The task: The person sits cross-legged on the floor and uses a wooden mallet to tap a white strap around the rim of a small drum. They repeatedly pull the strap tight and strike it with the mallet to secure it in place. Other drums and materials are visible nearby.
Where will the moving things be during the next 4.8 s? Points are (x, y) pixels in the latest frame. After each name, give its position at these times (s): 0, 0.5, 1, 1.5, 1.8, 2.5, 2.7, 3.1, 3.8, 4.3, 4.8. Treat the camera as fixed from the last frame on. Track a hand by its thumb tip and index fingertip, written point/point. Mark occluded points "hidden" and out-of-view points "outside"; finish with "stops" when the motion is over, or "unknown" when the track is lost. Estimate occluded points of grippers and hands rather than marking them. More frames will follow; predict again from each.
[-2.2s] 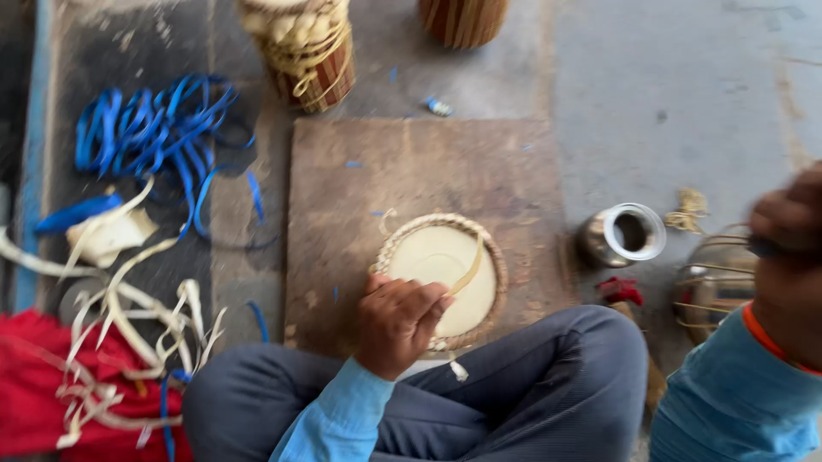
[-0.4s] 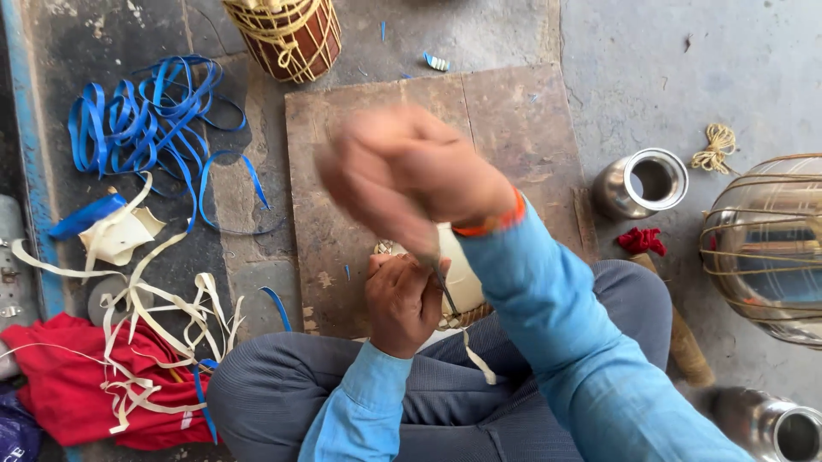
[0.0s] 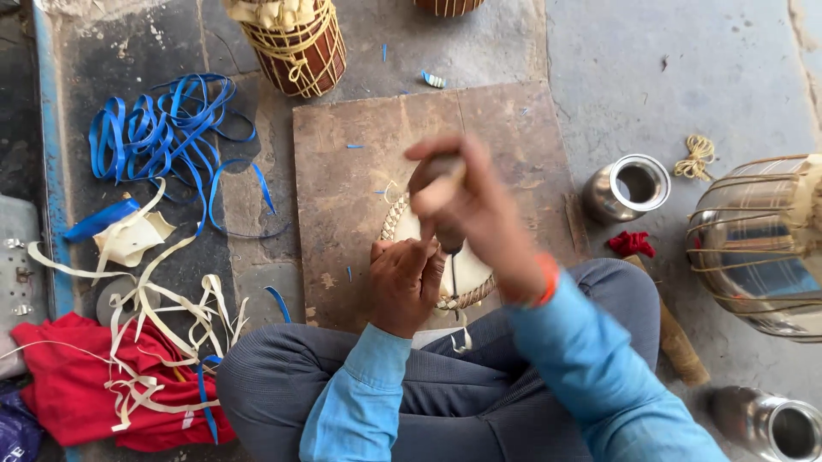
wooden-handled awl: (447, 225) (498, 265) (429, 254) (443, 275) (442, 253) stops
small drum with braided rim: (439, 254) (450, 261) (446, 260) (462, 286) (458, 261) stops
white rawhide strap: (461, 327) (463, 330) (453, 315) (442, 325) (433, 291) (440, 275) (436, 280) (430, 289) (423, 280) stops
left hand: (441, 253)/(435, 237) (453, 255)/(450, 253) (445, 249)/(434, 257) (430, 258)/(423, 259) (434, 323)/(429, 333) (453, 342)/(451, 317) (460, 349)/(456, 325) (449, 344)/(450, 336) (443, 331)/(441, 336) stops
right hand: (426, 192)/(411, 178) (505, 163)/(487, 167) (479, 304)/(491, 294) (439, 365)/(432, 371) (433, 370)/(430, 381) (457, 363)/(461, 357) (467, 358)/(464, 349) (464, 353)/(470, 347) (495, 304)/(498, 299) (463, 335)/(458, 324) (463, 335)/(466, 329)

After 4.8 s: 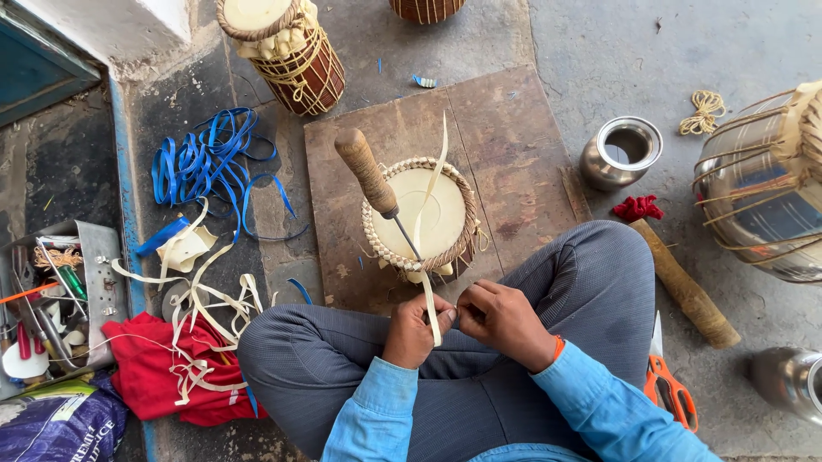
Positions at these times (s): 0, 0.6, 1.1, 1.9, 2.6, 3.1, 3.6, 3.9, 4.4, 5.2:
wooden-handled awl: (384, 200) (384, 200) (384, 200) (384, 200) (384, 200) (364, 212) (345, 224) (343, 207) (480, 344) (464, 397)
small drum with braided rim: (420, 217) (420, 217) (420, 217) (420, 217) (420, 217) (404, 254) (357, 270) (356, 265) (372, 257) (385, 255)
white rawhide strap: (420, 257) (421, 256) (414, 250) (418, 249) (418, 254) hidden hidden hidden (446, 233) (429, 250)
left hand: (454, 310)/(452, 311) (445, 304)/(446, 305) (427, 294)/(427, 289) (420, 285)/(419, 283) (429, 290)/(428, 285) (451, 284)/(453, 285) (434, 289)/(439, 271) (430, 293)/(443, 273) (432, 298)/(441, 280) (440, 301)/(421, 273)
right hand: (465, 308)/(468, 302) (451, 306)/(457, 301) (456, 295)/(455, 289) (456, 298)/(457, 293) (447, 287)/(448, 279) unknown

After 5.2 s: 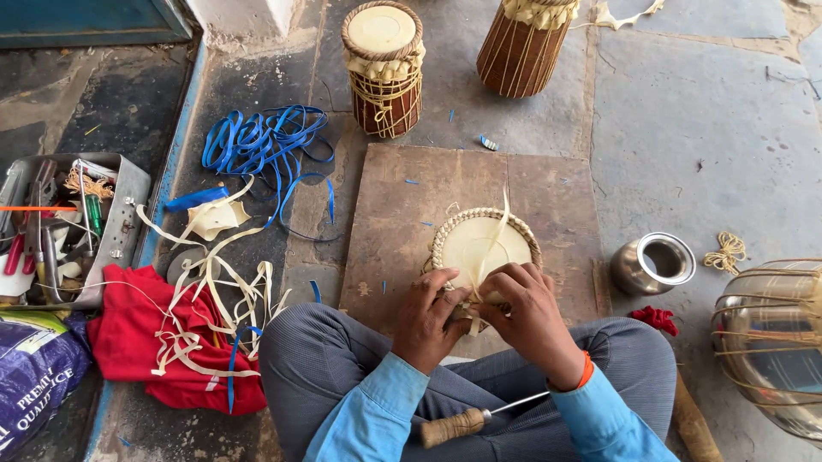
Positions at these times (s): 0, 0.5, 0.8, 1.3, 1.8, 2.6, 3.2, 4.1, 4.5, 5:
wooden-handled awl: (475, 418) (475, 418) (475, 418) (475, 418) (483, 421) (596, 227) (546, 203) (622, 324) (681, 430) (682, 448)
white rawhide strap: (480, 272) (505, 259) (496, 302) (495, 274) (506, 261) (509, 251) (506, 248) (510, 253) (514, 250) (517, 253)
left hand: (472, 322)/(467, 290) (485, 329)/(476, 298) (488, 327)/(475, 307) (494, 327)/(477, 308) (504, 300)/(488, 275) (502, 251)/(496, 243) (500, 245)/(495, 241) stops
right hand: (477, 311)/(486, 295) (512, 305)/(505, 282) (481, 308)/(484, 297) (509, 272)/(510, 268) (476, 431)/(472, 406) (673, 199)/(641, 220) (574, 192)/(623, 156) (693, 361)/(673, 314) outside/(687, 427) outside/(678, 431)

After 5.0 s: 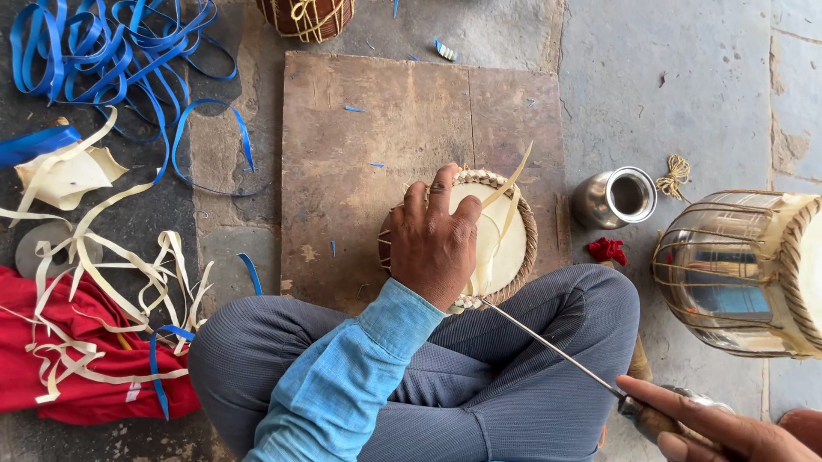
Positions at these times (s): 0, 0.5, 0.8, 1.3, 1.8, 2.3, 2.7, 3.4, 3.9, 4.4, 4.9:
wooden-handled awl: (636, 408) (613, 396) (559, 416) (551, 400) (537, 396) (540, 410) (540, 410) (529, 393) (521, 372) (523, 379) (560, 412)
small drum with braided rim: (462, 240) (469, 237) (467, 241) (471, 239) (470, 237) (483, 256) (483, 256) (473, 253) (456, 238) (455, 237) (446, 231)
white rawhide strap: (492, 231) (492, 231) (489, 231) (482, 231) (476, 232) (505, 270) (500, 325) (458, 261) (454, 247) (460, 248) (450, 244)
left hand: (467, 218)/(465, 214) (468, 217)/(465, 210) (463, 215)/(464, 209) (460, 215)/(460, 208) (459, 216)/(456, 209) (498, 265)/(503, 263) (505, 332)/(506, 327) (453, 284)/(437, 296) (441, 267)/(429, 278) (466, 285)/(455, 284) (451, 276)/(444, 270)
right hand: (673, 447)/(631, 389) (633, 437)/(606, 386) (572, 431)/(567, 398) (546, 426)/(549, 380) (541, 419)/(535, 375) (582, 364)/(539, 355) (548, 396)/(525, 398) (531, 399)/(530, 354) (506, 402)/(507, 350) (522, 404)/(491, 364) (575, 422)/(551, 394)

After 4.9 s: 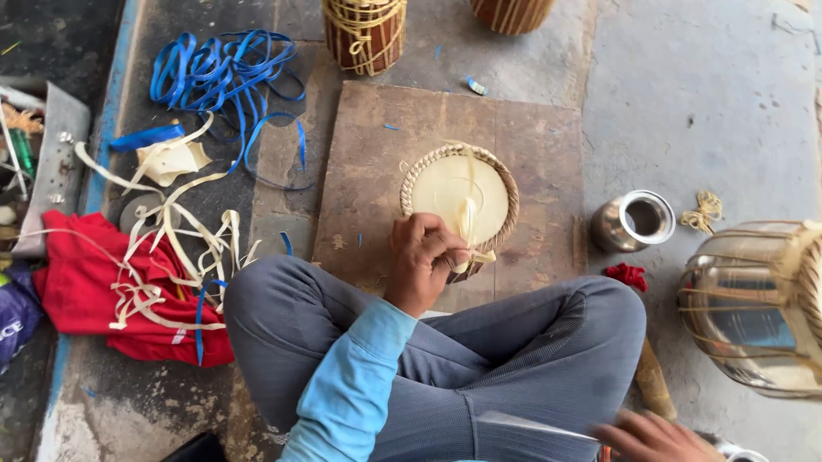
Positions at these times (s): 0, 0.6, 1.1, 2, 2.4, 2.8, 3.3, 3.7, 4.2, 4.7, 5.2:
wooden-handled awl: (593, 439) (449, 360) stops
small drum with braided rim: (459, 205) (478, 214) (478, 210) (473, 212) (472, 209) (472, 208) (481, 218) (484, 212) (489, 217) (481, 214) (482, 215)
white rawhide strap: (466, 225) (476, 242) (479, 271) (487, 259) (478, 267) (481, 275) (498, 283) (510, 274) (514, 276) (529, 259) (526, 254)
dark-bladed knife: hidden hidden hidden hidden hidden hidden hidden hidden hidden (708, 334) (533, 305)
orange-handled scissors: (605, 453) (605, 453) (605, 453) (605, 453) (605, 453) (605, 453) (605, 453) (605, 417) (618, 422) stops
left hand: (466, 253)/(460, 246) (463, 273)/(464, 258) (465, 273)/(462, 255) (490, 205)/(493, 193) (482, 206)/(486, 196) (479, 192)/(472, 177) (480, 282)/(480, 268) (492, 277)/(493, 262) (496, 280)/(499, 265) (508, 268)/(510, 254) (507, 256)/(511, 251)
right hand: (605, 445)/(581, 414) (494, 298)/(497, 275) (540, 321)/(538, 332) (502, 264)/(482, 276) (498, 277)/(485, 296) (553, 312)/(535, 313) (682, 362)/(680, 360) (607, 413)/(617, 410) (595, 340)/(604, 327) (679, 377)/(693, 373) (541, 350)/(545, 308)

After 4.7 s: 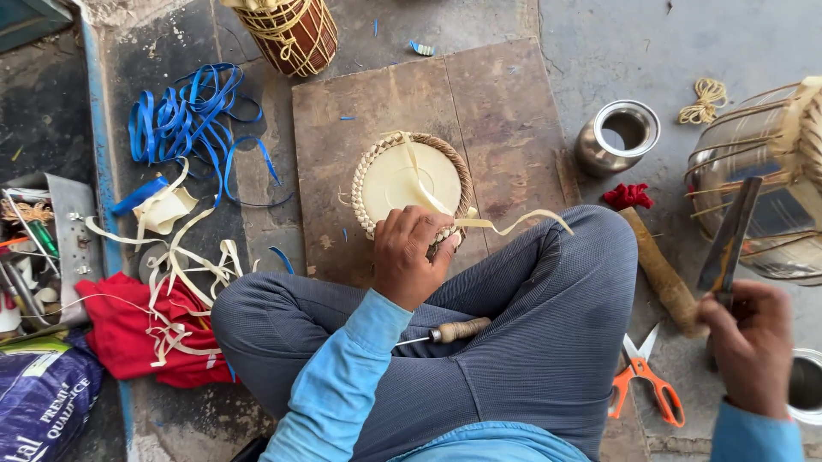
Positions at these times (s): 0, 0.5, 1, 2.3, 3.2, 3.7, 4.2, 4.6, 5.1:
white rawhide strap: (473, 223) (468, 219) (485, 222) (481, 221) (474, 226) (474, 226) (457, 237) (426, 255) (431, 250)
dark-bladed knife: (727, 254) (493, 268) (471, 248) (474, 268) (503, 261) (652, 351) hidden hidden hidden
left hand: (454, 238)/(449, 223) (449, 226)/(450, 221) (452, 226)/(448, 222) (451, 224)/(446, 220) (415, 237)/(410, 233) (309, 225)/(308, 199) (437, 248)/(421, 240) (412, 261)/(394, 250) (417, 260)/(402, 244)
right hand: (700, 309)/(718, 301) (510, 312)/(506, 268) (481, 284)/(480, 234) (489, 304)/(479, 254) (521, 301)/(515, 265) (658, 342)/(660, 318) (450, 343)/(437, 321) (441, 350)/(430, 329) (444, 344)/(437, 322)

